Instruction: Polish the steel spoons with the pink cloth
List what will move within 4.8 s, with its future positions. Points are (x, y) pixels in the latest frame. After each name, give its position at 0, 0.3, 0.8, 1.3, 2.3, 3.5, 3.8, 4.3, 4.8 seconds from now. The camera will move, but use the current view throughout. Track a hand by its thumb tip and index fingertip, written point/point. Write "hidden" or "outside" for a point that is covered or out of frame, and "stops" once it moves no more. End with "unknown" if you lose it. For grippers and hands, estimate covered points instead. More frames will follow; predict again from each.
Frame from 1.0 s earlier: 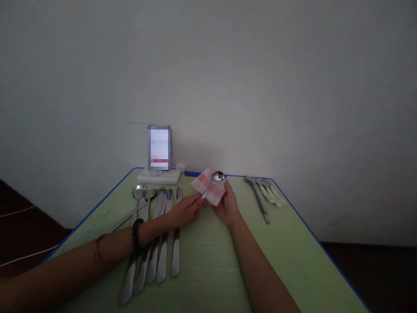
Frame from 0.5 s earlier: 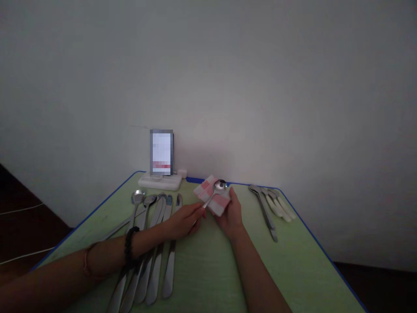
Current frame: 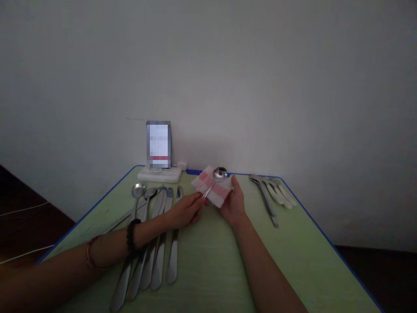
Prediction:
pink and white checked cloth: (211, 186) (225, 181) (213, 182) (211, 186) (216, 186) (218, 180) (214, 180) (217, 181) (213, 179)
right hand: (233, 175)/(218, 175) (247, 178)/(231, 173) (223, 177)/(221, 177) (214, 181)/(215, 181) (223, 180)/(221, 182) (233, 178)/(225, 175) (224, 178)/(222, 175) (226, 180)/(224, 176) (222, 177)/(222, 180)

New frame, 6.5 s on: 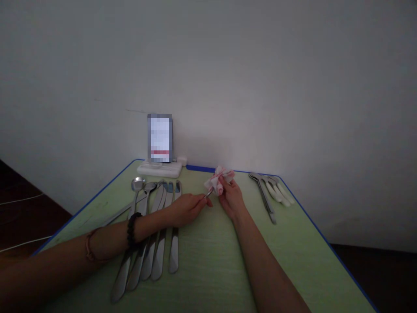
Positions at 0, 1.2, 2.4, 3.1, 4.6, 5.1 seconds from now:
round steel spoon: (211, 190) (212, 191) (207, 193) (206, 191) (217, 184) (214, 183)
left hand: (206, 199)/(210, 205) (208, 198)/(209, 210) (209, 199)/(202, 210) (210, 201)/(204, 212) (208, 194)/(208, 205) (208, 193)/(207, 205)

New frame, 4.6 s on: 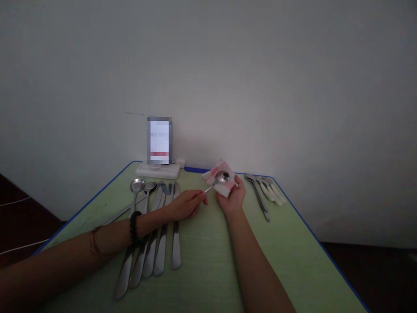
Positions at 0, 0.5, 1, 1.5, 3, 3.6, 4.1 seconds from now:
left hand: (206, 194)/(206, 204) (206, 193)/(205, 204) (206, 195)/(206, 205) (206, 197)/(208, 195) stops
right hand: (233, 175)/(227, 171) (222, 178)/(219, 172) (227, 176)/(224, 169) (221, 181)/(225, 177) (225, 175)/(219, 172) (238, 174)/(227, 167) (233, 173)/(220, 169)

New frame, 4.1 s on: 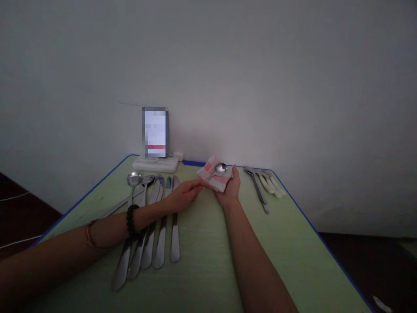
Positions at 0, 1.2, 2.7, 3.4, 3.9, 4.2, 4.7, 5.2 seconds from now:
round steel spoon: (212, 176) (211, 179) (209, 182) (209, 181) (206, 169) (210, 169) (209, 175) (210, 178)
left hand: (203, 187)/(210, 189) (203, 191)/(209, 194) (203, 186)/(206, 182) (204, 181)/(201, 197) (202, 180)/(206, 181) (200, 179)/(205, 178) (203, 183)/(199, 179) (204, 187)/(203, 189)
right hand: (233, 165)/(220, 161) (220, 167)/(220, 165) (219, 166)/(219, 164) (226, 163)/(217, 161) (226, 164)/(217, 161) (227, 165)/(219, 161) (223, 164)/(219, 163) (222, 164)/(216, 167)

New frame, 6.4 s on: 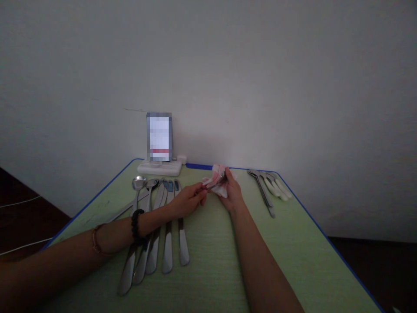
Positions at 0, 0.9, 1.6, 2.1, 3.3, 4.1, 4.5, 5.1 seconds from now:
round steel spoon: (214, 183) (216, 185) (212, 177) (212, 182) (205, 183) (217, 179) (218, 174) (218, 174)
pink and white checked cloth: (217, 180) (220, 181) (218, 172) (216, 176) (206, 179) (223, 173) (221, 170) (218, 172)
right hand: (225, 166)/(220, 169) (230, 165)/(223, 170) (233, 169)/(226, 165) (224, 167)/(220, 170) (215, 173)/(211, 175) (233, 166)/(229, 165) (232, 168)/(230, 167) (229, 166)/(226, 165)

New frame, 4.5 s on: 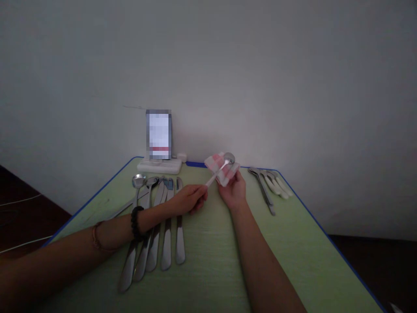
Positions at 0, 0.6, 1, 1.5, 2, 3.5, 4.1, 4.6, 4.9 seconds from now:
round steel spoon: (218, 171) (218, 172) (219, 175) (218, 174) (216, 171) (217, 181) (213, 177) (218, 181) (203, 184)
pink and white checked cloth: (222, 168) (218, 170) (222, 170) (221, 169) (222, 166) (225, 168) (214, 175) (227, 173) (215, 177)
left hand: (209, 186)/(204, 200) (211, 191)/(203, 205) (211, 194)/(203, 206) (210, 193)/(205, 205) (210, 191)/(204, 204) (209, 197)/(203, 209) (209, 192)/(204, 205) (208, 197)/(205, 206) (208, 187)/(207, 197)
right hand: (233, 166)/(230, 164) (229, 164)/(226, 163) (235, 162)/(228, 160) (231, 165)/(230, 163) (230, 165)/(230, 162) (232, 164)/(230, 159) (218, 166)/(211, 170) (236, 163)/(233, 162) (216, 169)/(209, 172)

